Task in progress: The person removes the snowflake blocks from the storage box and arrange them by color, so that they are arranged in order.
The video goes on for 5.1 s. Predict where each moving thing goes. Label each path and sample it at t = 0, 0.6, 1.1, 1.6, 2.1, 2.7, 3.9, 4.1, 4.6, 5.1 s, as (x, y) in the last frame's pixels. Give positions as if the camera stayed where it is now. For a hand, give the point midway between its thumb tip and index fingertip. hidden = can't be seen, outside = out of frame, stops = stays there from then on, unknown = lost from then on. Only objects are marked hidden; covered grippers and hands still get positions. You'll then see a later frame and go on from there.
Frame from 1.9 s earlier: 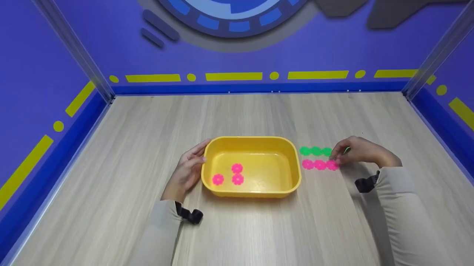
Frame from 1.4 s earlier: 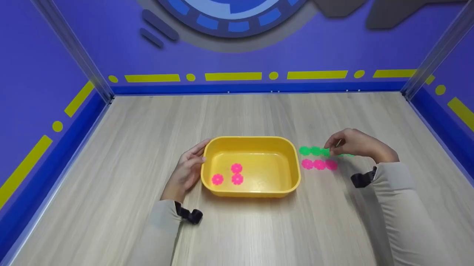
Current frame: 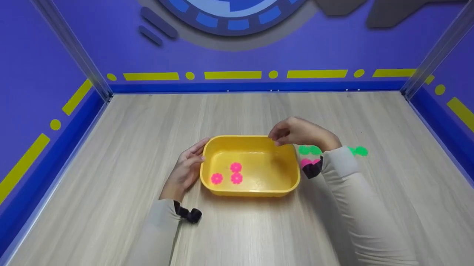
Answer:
pink snowflake block: (236, 168) (236, 168) (236, 168) (236, 168) (235, 168) (242, 168) (262, 155) (269, 152) (289, 150) (313, 152)
right hand: (275, 145) (255, 149) (244, 156) (238, 165) (236, 172) (244, 173) (264, 155) (271, 153) (292, 151) (316, 153)

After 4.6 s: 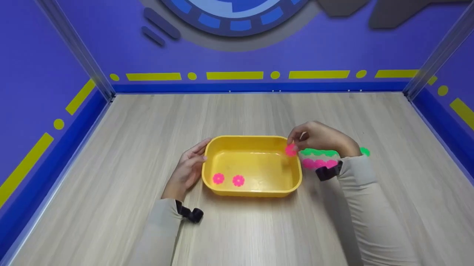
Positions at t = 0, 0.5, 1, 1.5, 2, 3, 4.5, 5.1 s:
pink snowflake block: (291, 150) (315, 152) (336, 157) (344, 163) stops
right hand: (293, 151) (317, 153) (339, 157) (346, 163) (346, 164) (311, 145) (239, 176) (241, 183)

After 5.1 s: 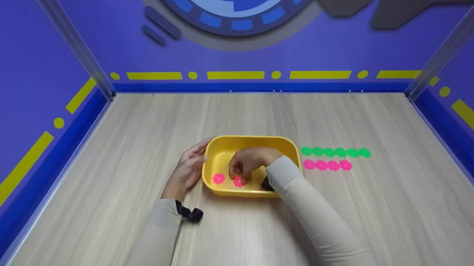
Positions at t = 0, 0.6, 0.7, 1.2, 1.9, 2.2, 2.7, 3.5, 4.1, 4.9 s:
pink snowflake block: (239, 181) (243, 179) (244, 178) (249, 173) (268, 158) (282, 154) (309, 151) (352, 161) (360, 165) (360, 166)
right hand: (241, 183) (247, 181) (247, 180) (252, 173) (270, 158) (284, 154) (311, 152) (356, 160) (362, 165) (349, 155)

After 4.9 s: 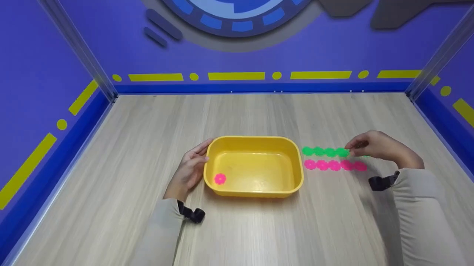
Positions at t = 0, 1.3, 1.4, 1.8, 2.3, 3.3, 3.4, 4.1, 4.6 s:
pink snowflake block: (220, 178) (220, 178) (220, 178) (220, 178) (221, 180) (228, 180) (229, 180) (239, 171) (255, 156)
right hand: (350, 155) (241, 162) (235, 164) (225, 175) (221, 180) (231, 181) (231, 181) (241, 171) (257, 156)

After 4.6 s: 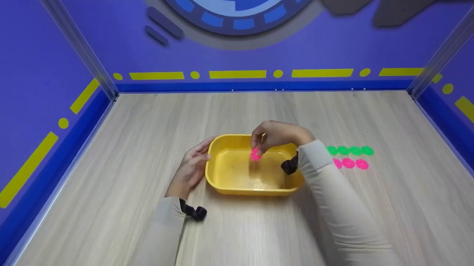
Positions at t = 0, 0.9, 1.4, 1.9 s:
pink snowflake block: (256, 154) (315, 146) (348, 149) (371, 158)
right hand: (259, 155) (317, 146) (351, 149) (374, 158)

